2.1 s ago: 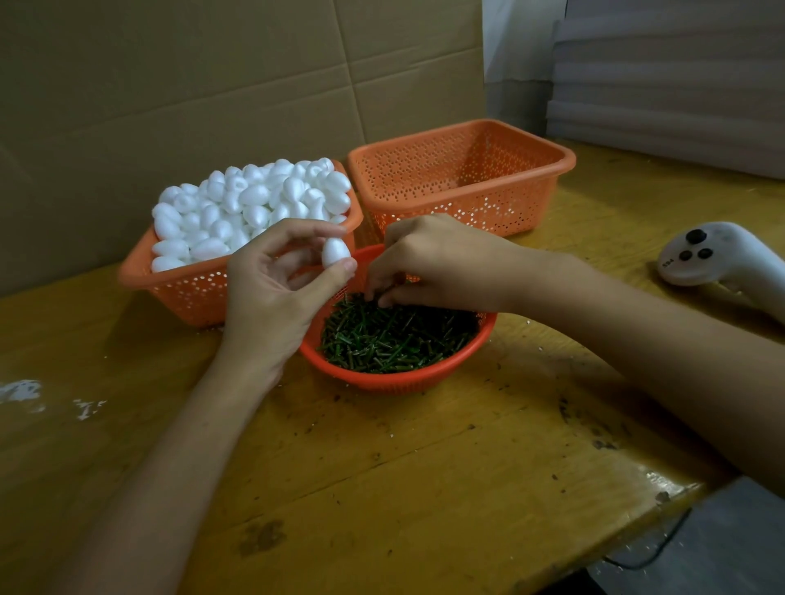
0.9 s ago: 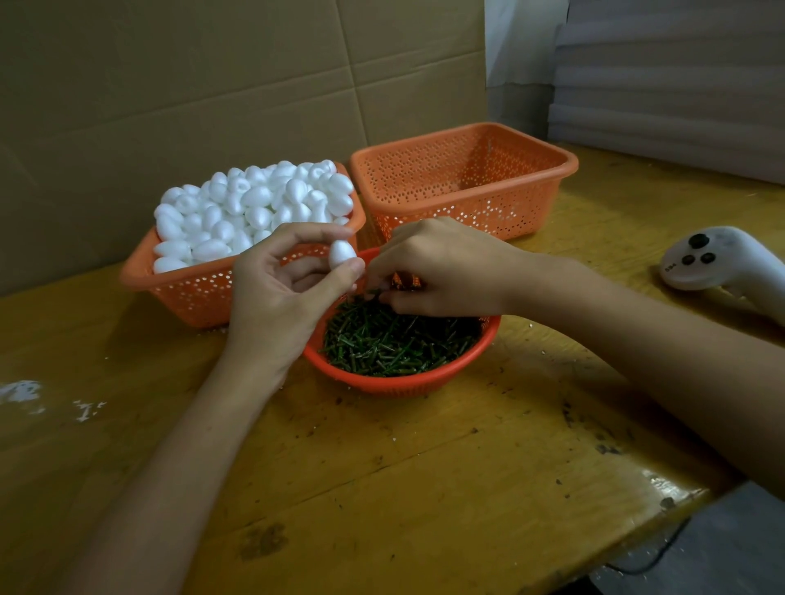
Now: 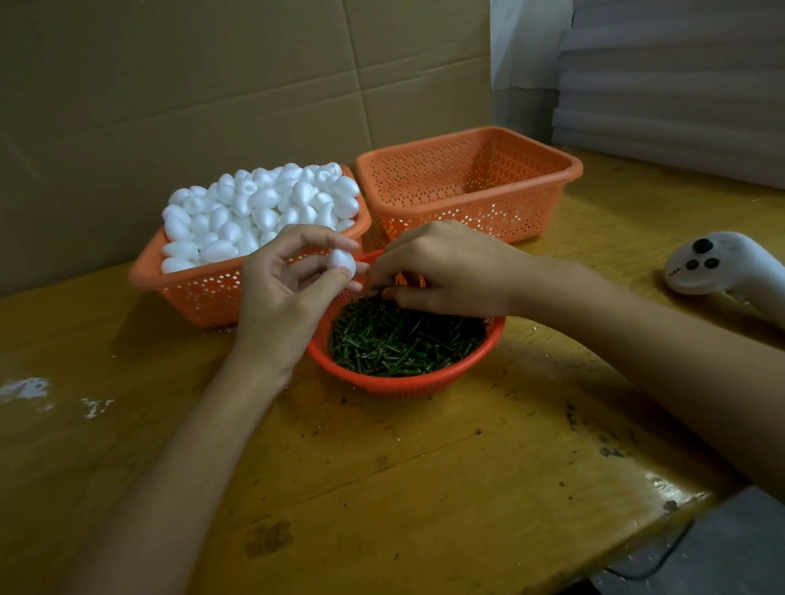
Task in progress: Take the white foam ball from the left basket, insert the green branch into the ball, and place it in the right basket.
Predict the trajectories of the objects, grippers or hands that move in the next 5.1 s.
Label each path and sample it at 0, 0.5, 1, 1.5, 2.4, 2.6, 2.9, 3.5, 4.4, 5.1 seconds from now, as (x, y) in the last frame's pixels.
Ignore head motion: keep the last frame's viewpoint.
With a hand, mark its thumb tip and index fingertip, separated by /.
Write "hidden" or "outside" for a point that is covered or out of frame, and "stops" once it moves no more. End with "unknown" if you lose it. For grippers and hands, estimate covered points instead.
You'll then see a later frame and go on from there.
white foam ball: (342, 261) (348, 260) (350, 256) (353, 257) (359, 266) (360, 267) (360, 268) (364, 266) (357, 258) (335, 244)
left hand: (350, 266)/(351, 254) (350, 268)/(358, 245) (363, 272)/(357, 240) (364, 269)/(358, 238) (374, 288)/(352, 237) (374, 291)/(352, 241) (376, 290)/(353, 241) (381, 286)/(357, 242) (370, 273)/(355, 241) (344, 246)/(334, 224)
right hand: (389, 293)/(368, 287) (390, 293)/(374, 288) (390, 292)/(374, 290) (391, 293)/(374, 292) (393, 295)/(385, 291) (394, 295)/(386, 291) (394, 296)/(388, 292) (393, 297)/(392, 292) (394, 296)/(378, 293) (387, 268)/(386, 262)

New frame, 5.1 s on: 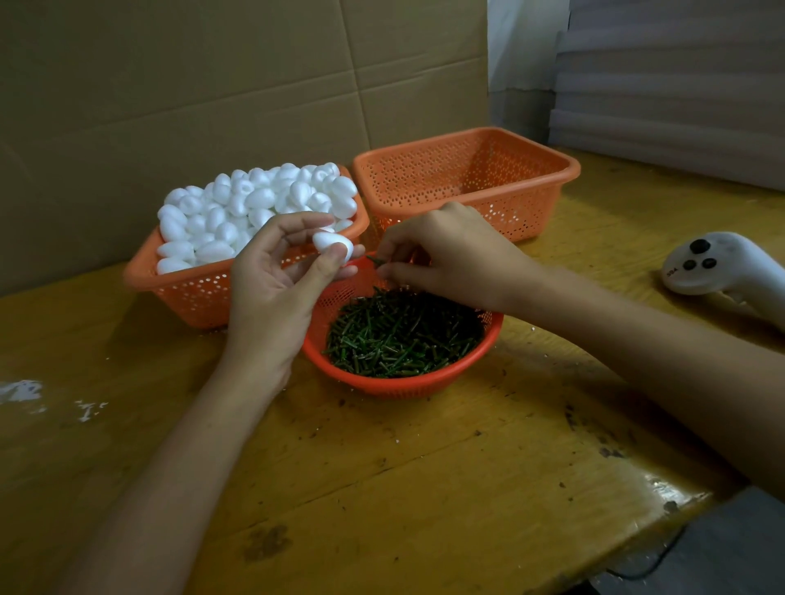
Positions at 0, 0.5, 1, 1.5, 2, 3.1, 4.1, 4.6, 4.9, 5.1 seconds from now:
white foam ball: (332, 244) (333, 249) (335, 247) (336, 249) (341, 248) (338, 254) (348, 255) (450, 152) (462, 174) (464, 169)
short green branch: (375, 260) (378, 261) (371, 268) (371, 255) (367, 248) (365, 253) (371, 256) (468, 154) (479, 174) (483, 169)
left hand: (342, 246)/(332, 224) (343, 249)/(335, 235) (343, 250)/(334, 237) (343, 252)/(337, 237) (344, 253)/(329, 249) (351, 264)/(325, 242) (363, 270)/(336, 237) (368, 264)/(354, 247) (366, 259)/(356, 252) (307, 224)/(309, 235)
right hand: (385, 268)/(384, 262) (386, 265)/(372, 252) (389, 262)/(374, 256) (386, 253)/(375, 247) (385, 237)/(385, 234) (378, 259)/(376, 247) (377, 261)/(379, 257) (467, 153)/(470, 147) (480, 172)/(482, 163) (484, 164)/(486, 157)

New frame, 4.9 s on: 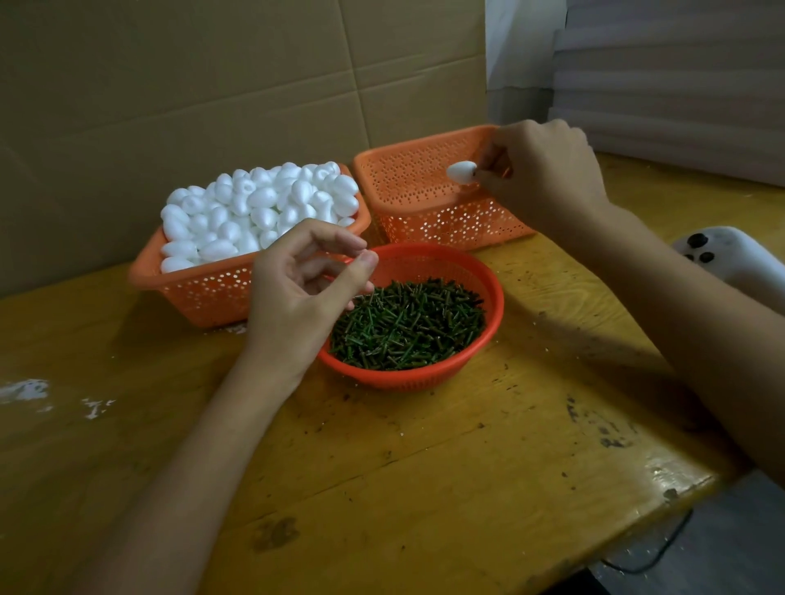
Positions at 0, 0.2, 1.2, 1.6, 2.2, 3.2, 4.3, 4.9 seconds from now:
left hand: (369, 255)/(360, 249) (311, 222)/(313, 232) (274, 234)/(259, 281) (274, 229)/(266, 279) (267, 228)/(254, 213) (354, 251)/(342, 225) (361, 256)/(351, 228) (346, 246)/(338, 191)
right hand: (480, 169)/(482, 160) (484, 161)/(486, 154) (423, 196)/(424, 198) (415, 205)/(418, 206) (386, 274)/(391, 271) (385, 233)/(390, 236) (397, 271)/(396, 264) (392, 268)/(395, 259)

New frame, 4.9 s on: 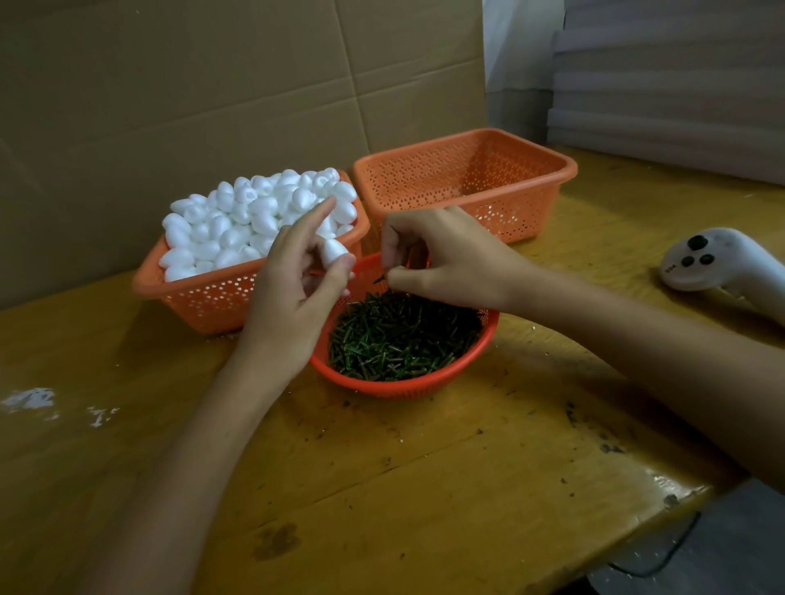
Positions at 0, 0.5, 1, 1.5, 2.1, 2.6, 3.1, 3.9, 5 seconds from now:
white foam ball: (334, 253) (352, 261) (356, 262) (357, 261) (357, 260) (359, 258) (359, 260) stops
short green branch: (381, 278) (380, 281) (379, 282) (380, 283) (380, 295) hidden hidden hidden hidden
left hand: (345, 254)/(336, 199) (363, 270)/(356, 247) (365, 275)/(376, 245) (362, 269)/(363, 234) (356, 272)/(371, 249) (367, 272)/(356, 238) (366, 275)/(353, 255) (360, 268)/(354, 250) (356, 276)/(358, 248)
right hand: (391, 275)/(393, 266) (391, 275)/(393, 266) (391, 276)/(393, 267) (391, 278)/(392, 267) (392, 286)/(389, 277) (389, 292)/(386, 281) stops

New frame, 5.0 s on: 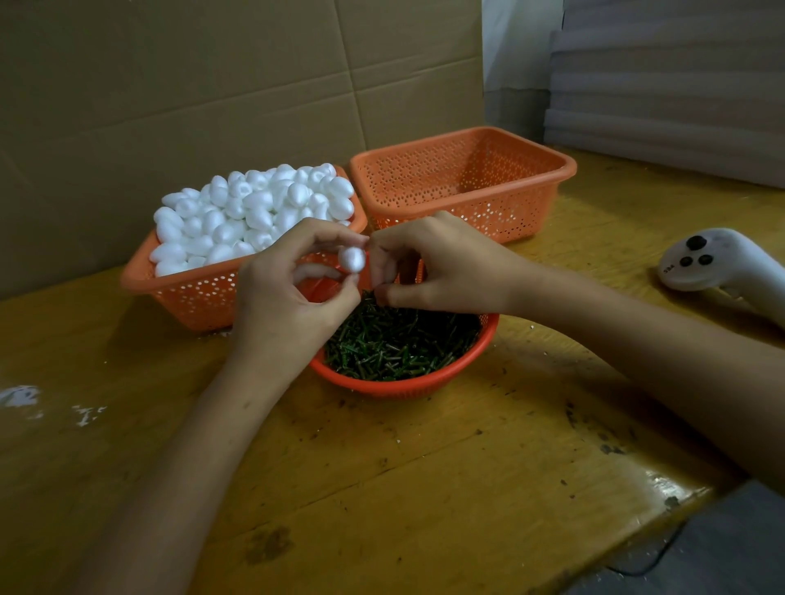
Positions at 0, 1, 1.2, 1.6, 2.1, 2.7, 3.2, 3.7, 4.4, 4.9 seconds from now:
right hand: (388, 293)/(382, 284) (387, 293)/(383, 280) (386, 292)/(383, 281) (387, 293)/(382, 281) (386, 294)/(381, 282) (389, 296)/(381, 284) (388, 295)/(383, 284) (390, 297)/(380, 285) (384, 307)/(369, 297) (381, 305)/(367, 294)

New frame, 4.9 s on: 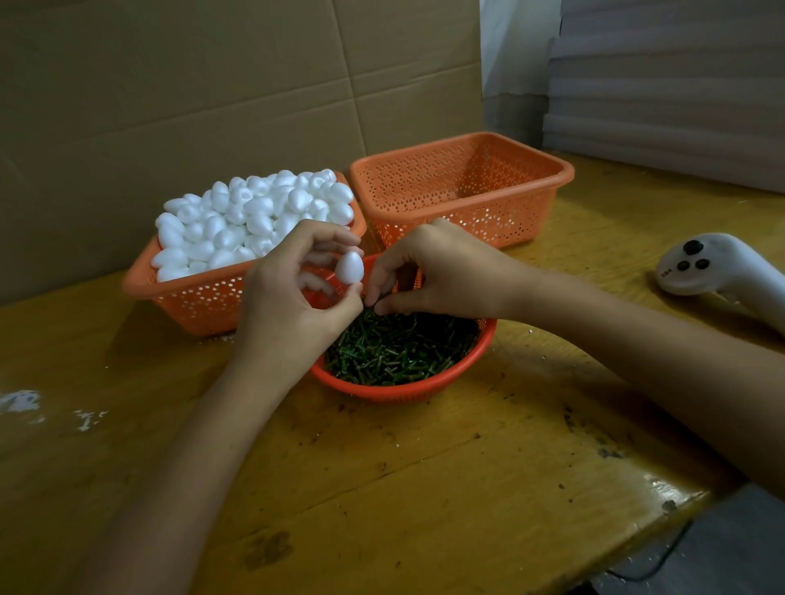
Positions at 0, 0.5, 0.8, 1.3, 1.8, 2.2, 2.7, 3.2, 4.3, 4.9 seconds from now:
white foam ball: (350, 267) (355, 272) (352, 274) (356, 273) (354, 270) (350, 268) (360, 270) (351, 268) (334, 253) (333, 256)
short green branch: (370, 307) hidden hidden hidden hidden hidden hidden hidden (365, 264) (361, 258)
left hand: (361, 283)/(354, 244) (378, 289)/(362, 254) (376, 288)/(366, 249) (372, 285)/(360, 259) (365, 282)/(352, 266) (360, 270)/(355, 252) (372, 284)/(356, 251) (357, 282)/(358, 257) (349, 259)/(331, 240) (346, 263)/(331, 247)
right hand: (380, 310)/(367, 299) (378, 310)/(370, 300) (379, 311)/(371, 300) (379, 310)/(369, 300) (380, 310)/(367, 299) (381, 312)/(368, 301) (381, 311)/(368, 302) (383, 309)/(371, 299) (382, 266)/(365, 256) (375, 264)/(378, 254)

